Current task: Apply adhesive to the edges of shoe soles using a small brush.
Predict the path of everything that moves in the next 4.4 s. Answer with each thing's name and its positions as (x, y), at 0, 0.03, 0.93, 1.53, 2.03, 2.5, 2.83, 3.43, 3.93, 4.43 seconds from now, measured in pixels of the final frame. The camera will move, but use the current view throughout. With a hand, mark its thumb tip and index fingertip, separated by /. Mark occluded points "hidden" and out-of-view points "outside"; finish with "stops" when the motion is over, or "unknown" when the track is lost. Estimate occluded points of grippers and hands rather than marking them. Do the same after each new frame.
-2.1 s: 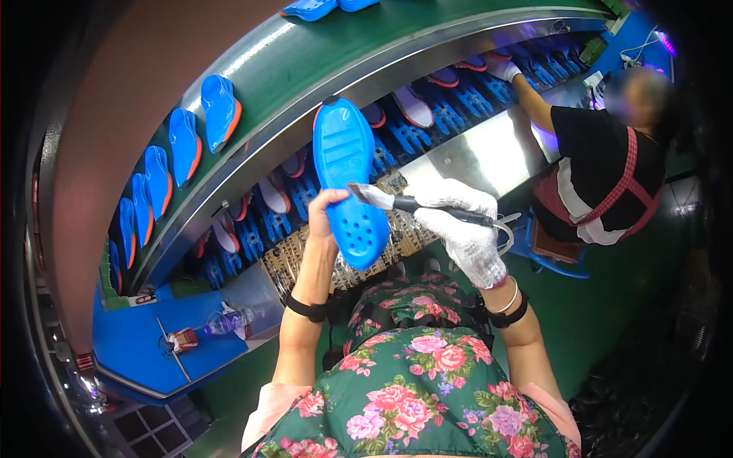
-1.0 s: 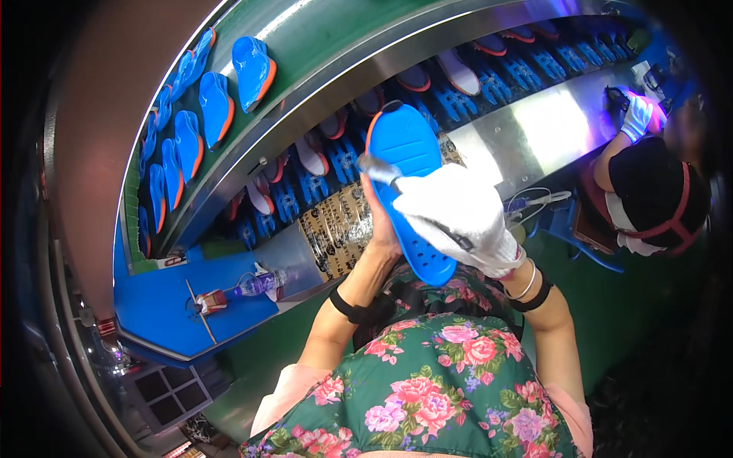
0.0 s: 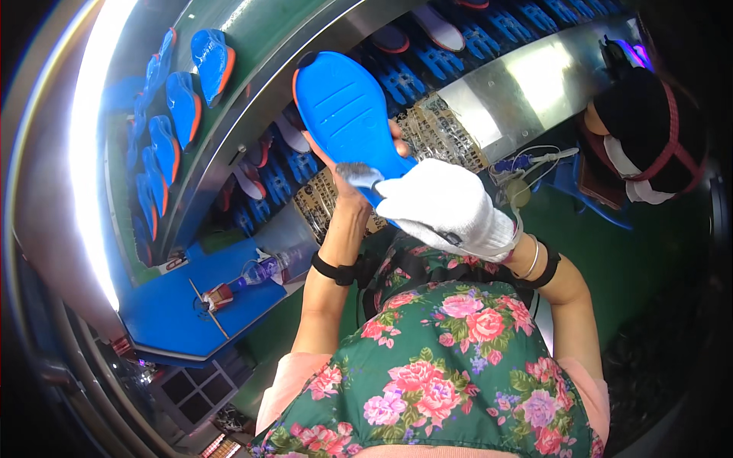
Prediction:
small black-handled glue brush: (392, 191) (390, 200) (410, 206) (455, 136) (458, 155) (454, 87) (440, 128) (441, 122) (438, 170) (435, 173)
blue shoe sole with orange trim: (355, 137) (351, 136) (378, 123) (411, 141) (424, 124) (432, 124) (424, 125) (408, 89) (390, 85) (411, 77)
left hand: (295, 138)/(381, 117) (296, 136)/(379, 113) (306, 99)/(397, 90) (386, 119)/(421, 117) (365, 135)/(424, 120) (378, 144)/(442, 125) (399, 137)/(434, 125) (363, 109)/(429, 85) (342, 104)/(419, 76) (343, 91)/(425, 71)
right hand: (401, 213)/(388, 200) (400, 217)/(386, 205) (423, 233)/(407, 224) (465, 153)/(464, 136) (467, 172)/(465, 158) (474, 145)/(473, 122) (456, 157)/(442, 134) (449, 154)/(442, 136) (451, 185)/(445, 168) (449, 202)/(440, 191)

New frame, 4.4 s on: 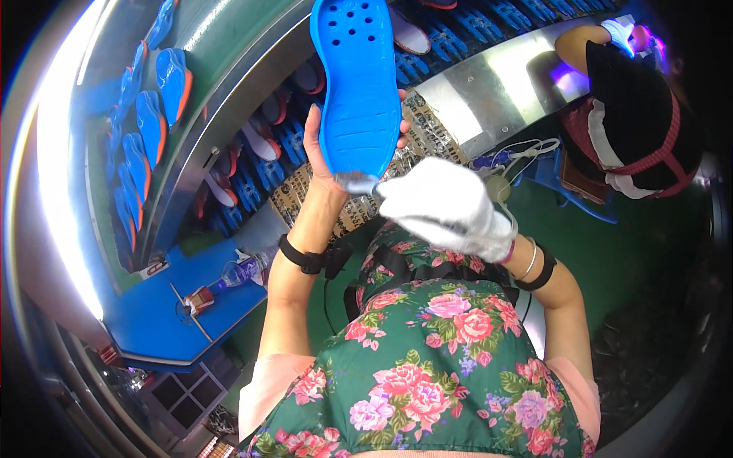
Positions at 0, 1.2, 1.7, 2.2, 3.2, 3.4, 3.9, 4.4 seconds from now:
small black-handled glue brush: (385, 189) (403, 167) (429, 131) (426, 135) (468, 147) (468, 141) (425, 115) (404, 63)
blue shoe sole with orange trim: (360, 89) (381, 83) (337, 86) (196, 29) stops
blue shoe sole with orange trim: hidden hidden hidden hidden outside (285, 27) (378, 114) (400, 131)
left hand: (294, 104)/(382, 76) (323, 89)/(404, 83) (272, 123)/(359, 81) (188, 76)/(234, 38) outside/(254, 12) (304, 79)/(263, 63) (363, 133)/(387, 98) (333, 128)/(397, 104)
right hand: (401, 217)/(389, 208) (418, 185)/(416, 166) (448, 147)/(447, 135) (430, 142)/(428, 130) (471, 152)/(470, 139) (475, 147)/(474, 136) (445, 131)/(446, 117) (422, 111)/(413, 89)

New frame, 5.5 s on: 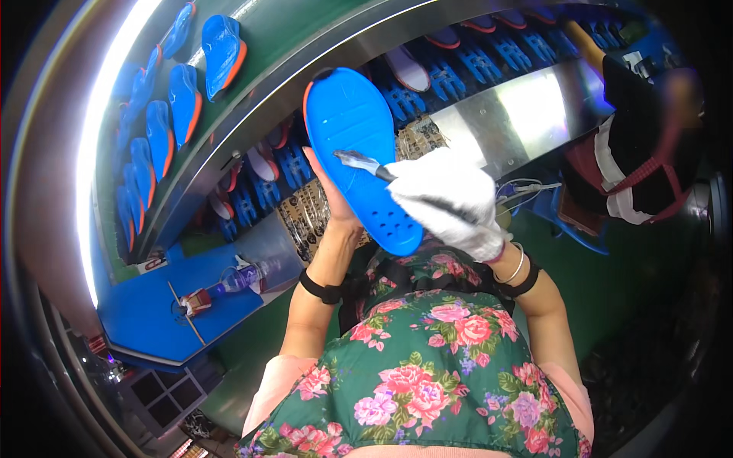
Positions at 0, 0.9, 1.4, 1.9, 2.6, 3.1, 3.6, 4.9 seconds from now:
small black-handled glue brush: (389, 175) (391, 242) (403, 216) (443, 156) (445, 163) (424, 167) (431, 155) (426, 229)
blue shoe sole with orange trim: (361, 160) (351, 138) (395, 145) (410, 159) (401, 152) (405, 162) (380, 138) (414, 124)
left hand: (299, 151)/(360, 125) (290, 124)/(373, 107) (340, 101)/(410, 123) (376, 139)/(409, 137) (354, 170)/(411, 145) (367, 173)/(416, 155) (340, 147)/(408, 115) (371, 127)/(439, 126)
right hand: (401, 213)/(390, 199) (413, 255)/(399, 245) (418, 248)/(408, 240) (453, 174)/(450, 159) (455, 186)/(456, 173) (442, 195)/(433, 179) (440, 185)/(440, 164) (441, 253)/(433, 244)

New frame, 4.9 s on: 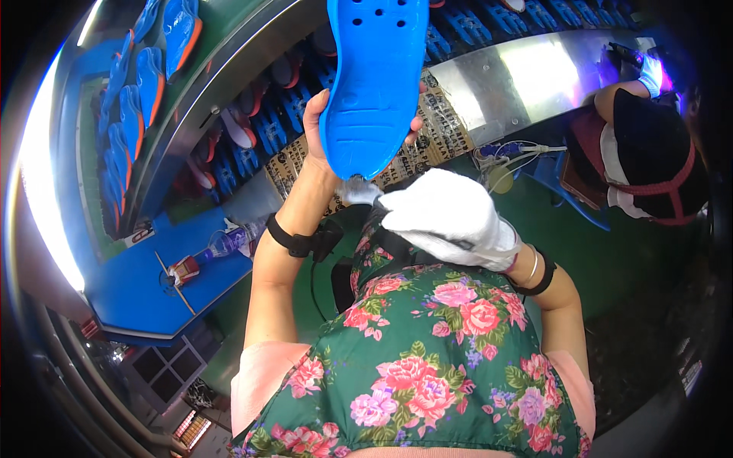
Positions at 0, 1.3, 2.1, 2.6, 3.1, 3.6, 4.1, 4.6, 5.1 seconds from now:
small black-handled glue brush: (385, 202) (459, 54) (428, 132) (433, 125) (478, 120) (485, 132) (475, 140) (471, 124) (429, 77)
blue shoe sole with orange trim: (376, 80) (406, 96) (277, 10) outside stops
blue shoe sole with orange trim: hidden hidden hidden hidden outside outside outside (352, 77) (397, 117)
left hand: (318, 87)/(411, 82) (360, 98)/(426, 94) (189, 17)/outside outside outside outside outside (353, 96)/(357, 71) (315, 114)/(411, 79)
right hand: (404, 229)/(391, 220) (461, 95)/(458, 78) (435, 138)/(432, 122) (437, 134)/(434, 121) (481, 130)/(477, 117) (490, 138)/(488, 125) (479, 151)/(478, 134) (484, 145)/(485, 124) (451, 104)/(450, 85)

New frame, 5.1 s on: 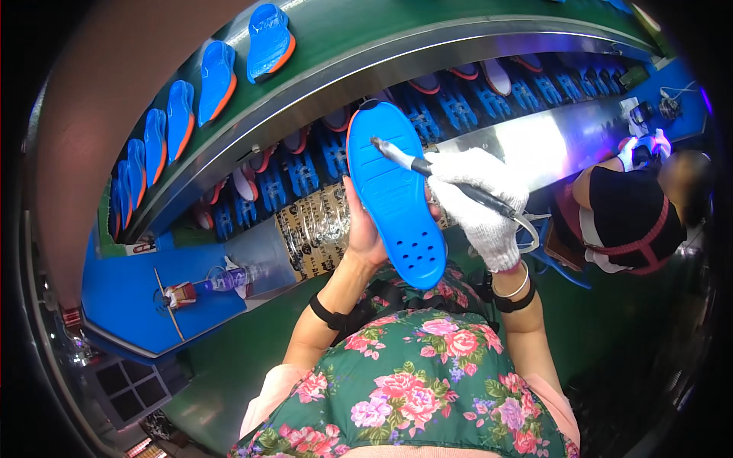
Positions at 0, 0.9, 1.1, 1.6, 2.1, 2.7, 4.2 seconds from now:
small black-handled glue brush: (424, 167) (403, 195) (393, 206) (398, 244) (401, 232) (405, 276) (444, 209)
blue shoe sole with orange trim: (395, 192) (385, 197) (383, 184) (369, 185) (358, 174) (387, 180) (405, 189)
left hand: (331, 180)/(409, 163) (332, 186)/(379, 161) (333, 188)/(378, 165) (312, 181)/(393, 170) (302, 173)/(379, 161) (326, 151)/(411, 160) (348, 184)/(406, 175)
right hand: (436, 187)/(437, 174) (419, 219)/(413, 193) (405, 241)/(395, 225) (409, 254)/(406, 243) (409, 262)/(403, 251) (421, 288)/(414, 276) (449, 229)/(449, 217)

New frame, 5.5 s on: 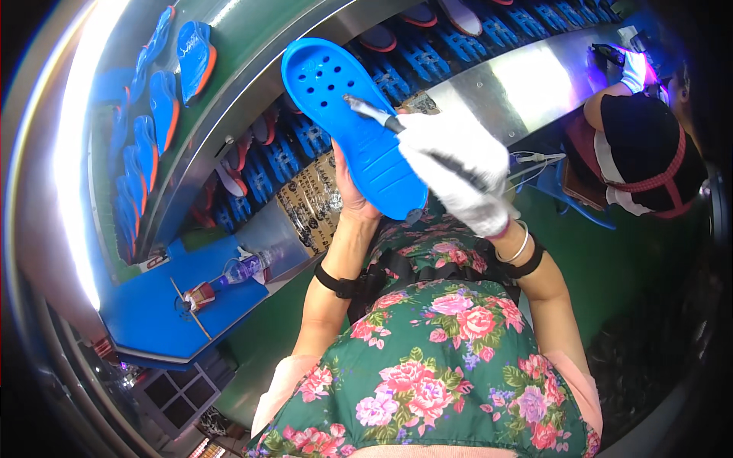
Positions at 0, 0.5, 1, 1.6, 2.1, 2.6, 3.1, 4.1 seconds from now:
small black-handled glue brush: (397, 126) (378, 192) (399, 198) (388, 240) (392, 224) (387, 223) (434, 94) (440, 150)
blue shoe sole with orange trim: (355, 128) (337, 117) (349, 116) (358, 115) (390, 114) (376, 103) (395, 130) (238, 33)
left hand: (322, 136)/(384, 105) (301, 136)/(373, 99) (297, 135)/(375, 102) (300, 124)/(389, 97) (326, 118)/(405, 110) (319, 107)/(394, 92) (357, 134)/(414, 125) (210, 50)/(259, 9)
right hand: (411, 166)/(403, 145) (394, 216)/(380, 207) (410, 226)/(402, 211) (408, 251)/(400, 240) (412, 244)/(401, 233) (407, 227)/(400, 217) (443, 117)/(438, 98) (450, 154)/(446, 142)

